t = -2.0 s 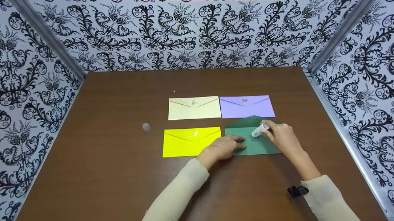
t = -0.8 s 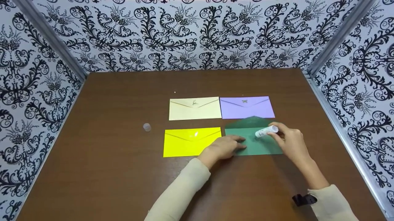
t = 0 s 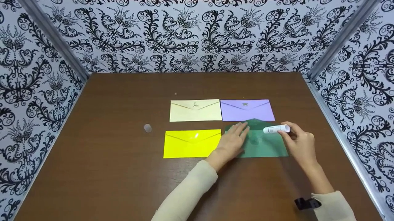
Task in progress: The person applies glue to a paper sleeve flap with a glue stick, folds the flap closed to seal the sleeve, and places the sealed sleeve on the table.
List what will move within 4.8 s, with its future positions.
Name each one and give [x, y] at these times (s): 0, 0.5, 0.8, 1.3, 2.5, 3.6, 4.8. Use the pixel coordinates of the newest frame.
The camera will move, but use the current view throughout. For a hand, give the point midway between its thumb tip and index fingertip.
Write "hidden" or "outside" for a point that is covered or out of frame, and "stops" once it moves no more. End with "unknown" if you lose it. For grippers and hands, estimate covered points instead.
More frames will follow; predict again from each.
white glue stick: [276, 129] [279, 129] [282, 128] [286, 128] [281, 128] [277, 128] [257, 121]
left hand: [248, 139] [246, 138] [246, 136] [249, 146] [256, 147] [253, 147] [249, 144]
right hand: [282, 130] [285, 129] [288, 129] [293, 128] [288, 128] [284, 129] [267, 122]

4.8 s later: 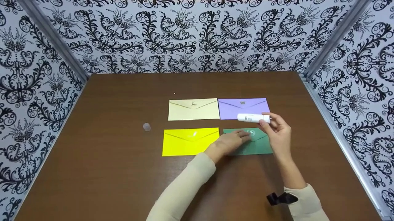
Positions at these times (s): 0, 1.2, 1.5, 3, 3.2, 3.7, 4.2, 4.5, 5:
white glue stick: [253, 118] [220, 125] [220, 127] [222, 128] [221, 129] [220, 128] stops
left hand: [247, 142] [222, 124] [222, 126] [223, 127] [223, 127] [221, 127] stops
right hand: [263, 119] [232, 131] [231, 133] [233, 134] [232, 133] [231, 134] stops

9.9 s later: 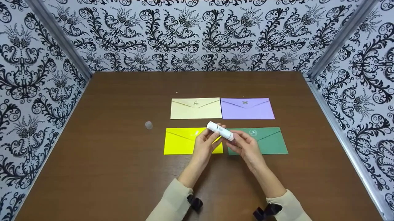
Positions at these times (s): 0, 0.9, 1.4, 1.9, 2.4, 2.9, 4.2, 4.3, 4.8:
translucent glue stick cap: [148, 125] [148, 125] [148, 125] [148, 125] [148, 125] [148, 125] [150, 124] [151, 123] [156, 119]
left hand: [220, 130] [220, 130] [219, 131] [219, 132] [203, 128] [181, 118] [152, 127] [152, 127] [160, 118]

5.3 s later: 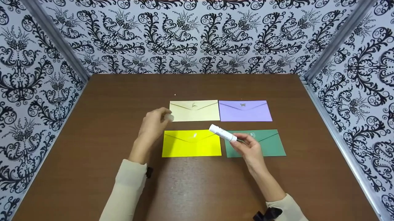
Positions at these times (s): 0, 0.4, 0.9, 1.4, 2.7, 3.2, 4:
white glue stick: [223, 133] [223, 133] [222, 133] [221, 134] [221, 137] [218, 137] [251, 124]
translucent glue stick cap: [169, 117] [186, 118] [201, 125] [205, 127] [209, 132] [208, 131] [252, 114]
left hand: [172, 118] [189, 119] [204, 127] [207, 130] [212, 135] [211, 134] [213, 142]
right hand: [234, 140] [234, 140] [233, 140] [232, 141] [231, 142] [225, 142] [247, 128]

